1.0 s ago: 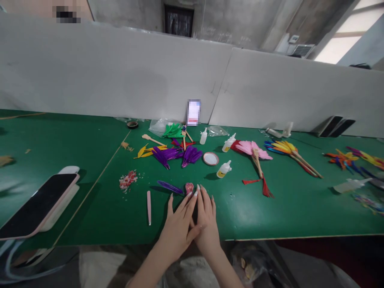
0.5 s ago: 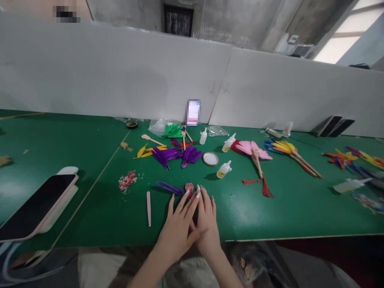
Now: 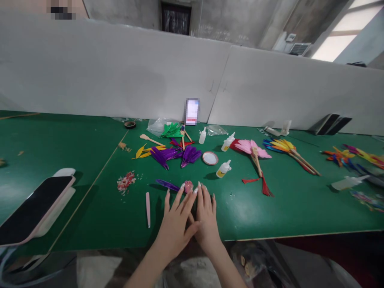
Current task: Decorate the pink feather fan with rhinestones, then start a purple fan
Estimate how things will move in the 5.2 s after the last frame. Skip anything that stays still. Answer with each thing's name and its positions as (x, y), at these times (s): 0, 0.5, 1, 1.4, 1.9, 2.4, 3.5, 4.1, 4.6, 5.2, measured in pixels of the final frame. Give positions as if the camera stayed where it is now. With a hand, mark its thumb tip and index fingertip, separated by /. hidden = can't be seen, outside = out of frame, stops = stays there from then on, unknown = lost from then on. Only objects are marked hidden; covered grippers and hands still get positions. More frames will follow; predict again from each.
purple feather: hidden hidden (161, 154) (174, 152) (174, 149) (185, 145) (183, 148) (179, 148) (177, 149) (175, 151)
left hand: (199, 220)/(198, 193) (149, 157)/(149, 150) (160, 148)/(155, 144) (172, 148)/(169, 147) (179, 155)/(182, 155) (176, 150)/(178, 153) (179, 153)/(181, 156) (177, 154)/(180, 156) (176, 156)/(179, 155) (177, 161)/(178, 162)
right hand: (189, 206)/(197, 186) (187, 185)/(195, 169) (170, 164)/(171, 162) (174, 164)/(176, 168) (176, 164)/(182, 172) (184, 155)/(186, 164) (178, 161)/(184, 169) (179, 159)/(182, 170) (179, 161)/(183, 172) (177, 166)/(182, 174)

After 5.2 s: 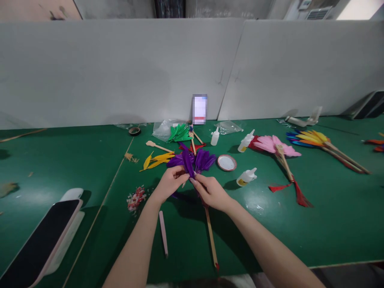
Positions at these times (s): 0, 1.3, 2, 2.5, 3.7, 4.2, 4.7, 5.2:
purple feather: (188, 162) (193, 160) (200, 157) (199, 155) (216, 158) (212, 160) stops
left hand: (192, 175)/(193, 175) (191, 168)/(187, 167) (190, 166)/(186, 163) (190, 163)/(190, 165) (205, 178)/(200, 191) (207, 177)/(203, 193) (207, 176)/(206, 191) (206, 178)/(203, 194)
right hand: (192, 182)/(199, 190) (193, 177)/(199, 184) (198, 169)/(201, 178) (199, 169)/(202, 176) (205, 164)/(208, 176) (202, 167)/(203, 178) (206, 166)/(208, 178) (205, 167)/(207, 178)

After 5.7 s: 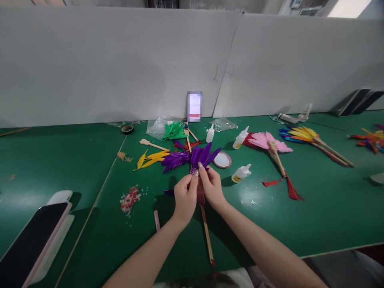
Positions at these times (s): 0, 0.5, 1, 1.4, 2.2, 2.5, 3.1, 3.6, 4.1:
purple feather: (204, 157) (206, 163) (183, 152) (182, 153) (209, 160) (218, 178) (241, 190) (225, 167) (220, 165)
purple feather: hidden hidden hidden hidden (190, 158) (184, 158) (150, 154) (169, 152) hidden
left hand: (197, 174)/(195, 190) (202, 174)/(199, 189) (187, 164)/(189, 174) (188, 165)/(185, 177) (194, 169)/(184, 153) (188, 164)/(179, 154) (158, 155)/(152, 154) (169, 158)/(167, 155) (194, 170)/(194, 174)
right hand: (200, 166)/(202, 178) (210, 157)/(213, 176) (209, 163)/(209, 182) (200, 171)/(202, 183) (195, 171)/(201, 186) (195, 172)/(199, 188) (208, 172)/(212, 191) (202, 162)/(204, 181) (203, 162)/(199, 182)

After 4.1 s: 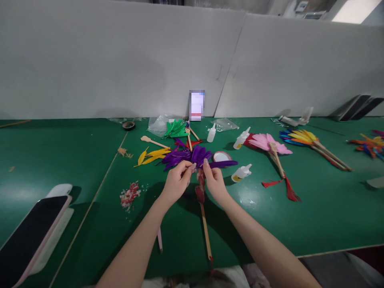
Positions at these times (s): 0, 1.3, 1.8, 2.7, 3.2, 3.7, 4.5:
purple feather: (221, 164) (220, 165) (221, 162) (222, 162) (209, 155) stops
right hand: (204, 160)/(200, 180) (202, 163)/(205, 181) (204, 161)/(208, 184) (206, 161)/(208, 183) (197, 166)/(201, 178) (204, 162)/(206, 175) (201, 163)/(204, 174)

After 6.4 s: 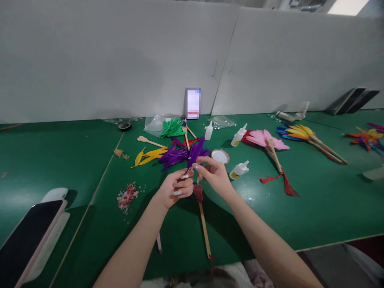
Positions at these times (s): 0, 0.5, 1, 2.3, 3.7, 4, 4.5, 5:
purple feather: (196, 154) (192, 150) (181, 150) (178, 149) stops
left hand: (190, 170)/(187, 177) (187, 167)/(182, 175) (179, 162)/(176, 170) (178, 161)/(175, 170) stops
right hand: (194, 166)/(195, 162) (201, 159)/(201, 162) (205, 157)/(202, 162) (206, 156)/(203, 162) (207, 153)/(203, 161) (202, 158)/(201, 163) (202, 158)/(198, 164) (210, 154)/(202, 162)

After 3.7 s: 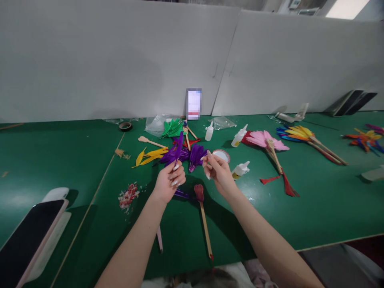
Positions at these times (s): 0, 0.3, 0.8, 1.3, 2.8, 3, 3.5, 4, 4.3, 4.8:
right hand: (209, 153)/(204, 162) (204, 158)/(202, 163) (203, 158)/(200, 164) (212, 154)/(203, 162) (202, 157)/(202, 165) (206, 155)/(201, 163) (204, 156)/(200, 162) (200, 160)/(201, 168) (203, 159)/(199, 165) (204, 159)/(198, 161)

